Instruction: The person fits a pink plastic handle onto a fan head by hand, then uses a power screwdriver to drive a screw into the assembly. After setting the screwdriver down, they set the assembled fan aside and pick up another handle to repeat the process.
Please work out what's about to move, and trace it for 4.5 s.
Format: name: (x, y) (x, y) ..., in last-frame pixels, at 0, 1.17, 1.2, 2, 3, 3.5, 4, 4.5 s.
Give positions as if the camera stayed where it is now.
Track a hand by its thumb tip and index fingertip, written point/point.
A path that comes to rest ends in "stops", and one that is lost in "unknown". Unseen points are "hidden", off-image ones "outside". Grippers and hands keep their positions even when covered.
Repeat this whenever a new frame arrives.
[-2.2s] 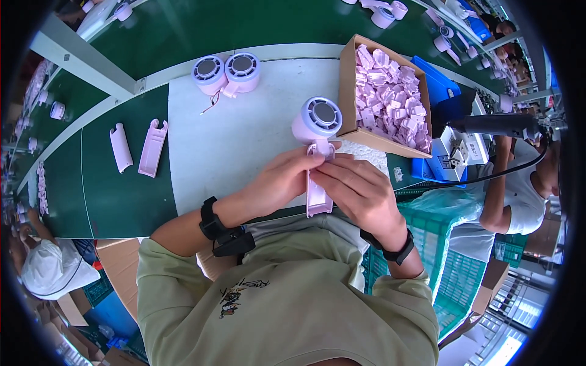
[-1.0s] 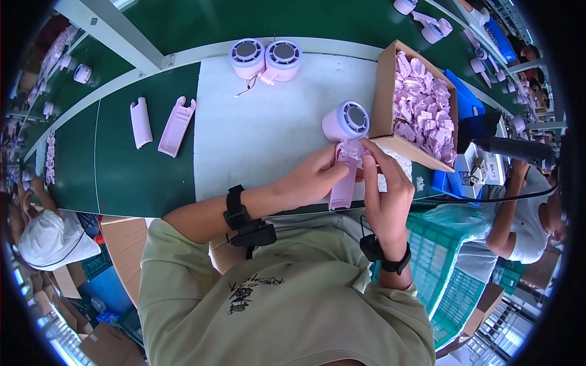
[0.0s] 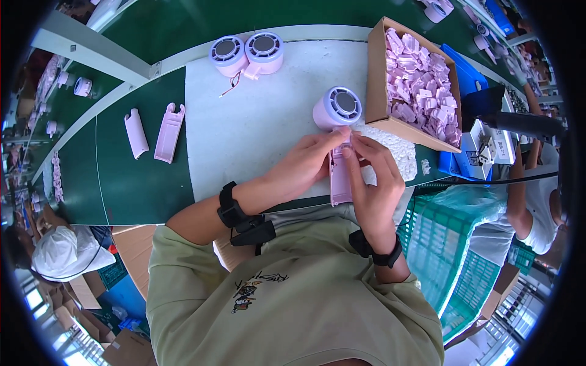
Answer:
pink handheld fan with handle: (340, 135) (341, 139) (340, 138) (332, 132) (326, 138) (331, 139) stops
black power screwdriver: (520, 124) (520, 124) (520, 124) (520, 124) (540, 182) (528, 205) (537, 196) (534, 179)
left hand: (340, 131)/(357, 138) (344, 141)/(362, 114) (345, 142)/(362, 115) (330, 115)/(351, 127) (325, 124)/(343, 142) (330, 124)/(351, 143) (328, 125)/(347, 147) (327, 126)/(347, 146)
right hand: (349, 152)/(357, 142) (346, 167)/(364, 154) (346, 167)/(364, 155) (478, 139)/(519, 155) (532, 153)/(536, 157) (534, 175)/(533, 178) (545, 171)/(535, 181) (534, 152)/(530, 149)

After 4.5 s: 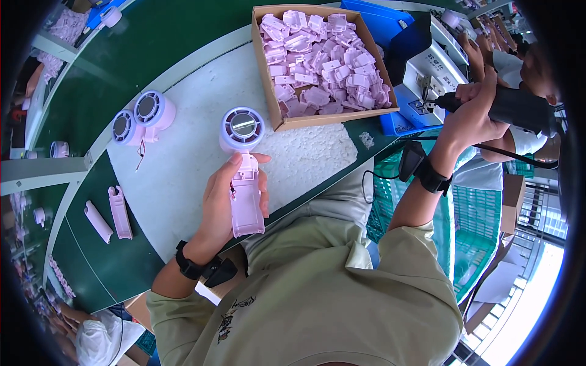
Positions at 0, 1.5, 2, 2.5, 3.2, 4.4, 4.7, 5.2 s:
pink handheld fan with handle: (244, 167) (249, 167) (244, 170) (245, 172) (245, 168) (239, 182) (240, 172) (237, 169)
black power screwdriver: (502, 105) (519, 134) (505, 161) (501, 107) (508, 125) (510, 134) (446, 178) (328, 170)
left hand: (232, 155)/(267, 160) (233, 154)/(266, 160) (235, 153)/(268, 160) (235, 154)/(269, 161) (237, 153)/(270, 159) (241, 152)/(272, 159) (242, 145)/(275, 150) (237, 144)/(271, 150)
right hand: (490, 73)/(484, 71) (525, 100)/(511, 101) (509, 120)/(501, 132) (493, 74)/(484, 77) (504, 91)/(493, 118) (505, 100)/(493, 96) (504, 144)/(475, 108) (386, 119)/(319, 101)

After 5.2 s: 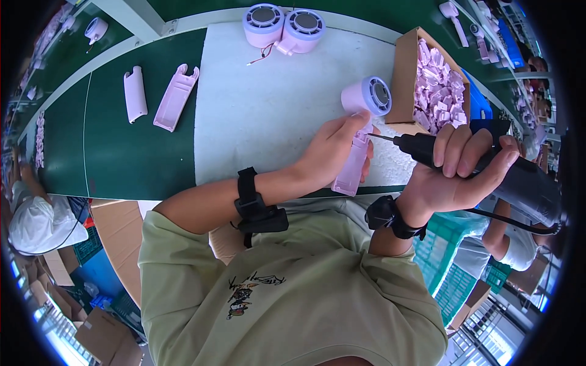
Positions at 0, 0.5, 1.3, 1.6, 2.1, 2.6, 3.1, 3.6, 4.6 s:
pink handheld fan with handle: (361, 131) (361, 129) (358, 128) (372, 129) (451, 28) (473, 33) stops
black power screwdriver: (481, 169) (477, 163) (463, 161) (477, 145) (505, 226) (502, 205) (517, 173) stops
pink round fan head: outside outside outside outside outside outside outside (411, 258) (480, 210)
left hand: (363, 112)/(375, 135) (364, 114)/(378, 136) (363, 117)/(370, 140) (359, 111)/(366, 134) (393, 6)/(382, 24) outside (417, 17)/outside (371, 221)/(399, 178) (187, 91)/(170, 75)
right hand: (512, 161)/(501, 135) (505, 153)/(492, 124) (493, 141)/(467, 133) (481, 123)/(467, 114) (507, 210)/(507, 200) (497, 188)/(497, 182) (491, 201)/(505, 202) (396, 213)/(385, 159) (447, 168)/(432, 145)

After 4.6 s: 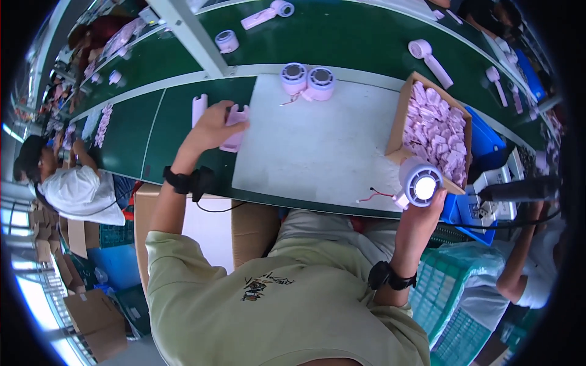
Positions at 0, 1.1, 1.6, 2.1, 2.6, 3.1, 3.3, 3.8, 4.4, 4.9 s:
black power screwdriver: (517, 190) (517, 190) (517, 190) (517, 190) (517, 190) (517, 190) (517, 190) (517, 190) (533, 234) (522, 244)
pink round fan head: (420, 181) (365, 127) (359, 122) (356, 131) (357, 131) (359, 128) (356, 133) (349, 118) (358, 131) (362, 134)
pink plastic handle shell: (234, 129) (343, 170) (351, 175) (351, 182) (347, 181) (354, 181) (352, 183) (353, 174) (332, 175) (334, 178)
small pink hinge cover: hidden hidden (379, 143) (356, 159) (356, 159) (363, 160) (360, 163) (353, 149) (346, 157) (348, 158)
left hand: (238, 120)/(227, 107) (337, 121)/(378, 153) (359, 145)/(381, 153) (355, 175)/(368, 160) (355, 171)/(369, 168) (356, 150)/(372, 154) (355, 153)/(374, 158) (350, 135)/(372, 149) (349, 144)/(360, 167) (350, 144)/(361, 167)
right hand: (439, 190)/(426, 171) (427, 138)/(430, 122) (387, 157)/(392, 141) (357, 174)/(365, 171) (359, 168)/(364, 156) (363, 169)/(370, 160) (364, 170)/(350, 176) (436, 179)/(460, 178) (530, 212)/(536, 208) (518, 217)/(514, 218)

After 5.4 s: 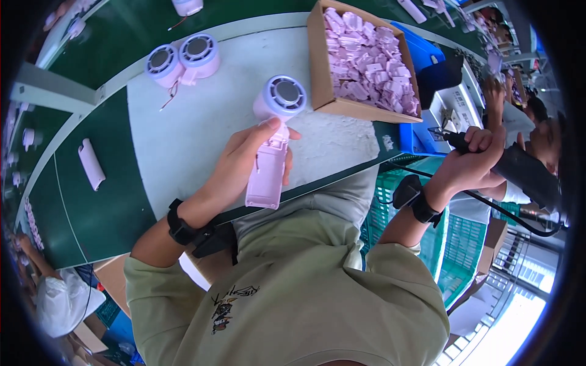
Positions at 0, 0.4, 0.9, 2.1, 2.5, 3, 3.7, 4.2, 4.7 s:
black power screwdriver: (508, 162) (515, 159) (509, 162) (510, 148) (515, 150) (511, 143) (513, 136) (511, 149) (449, 139)
pink plastic handle shell: (267, 170) (263, 167) (264, 166) (262, 166) (261, 166) (262, 167) (261, 164) (260, 166) (282, 162)
right hand: (498, 128)/(491, 131) (505, 131)/(511, 127) (494, 131)/(497, 128) (490, 121)/(498, 119) (499, 122)/(507, 123) (490, 116)/(493, 121) (492, 112)/(494, 117) (495, 126)/(502, 118) (455, 112)/(438, 108)

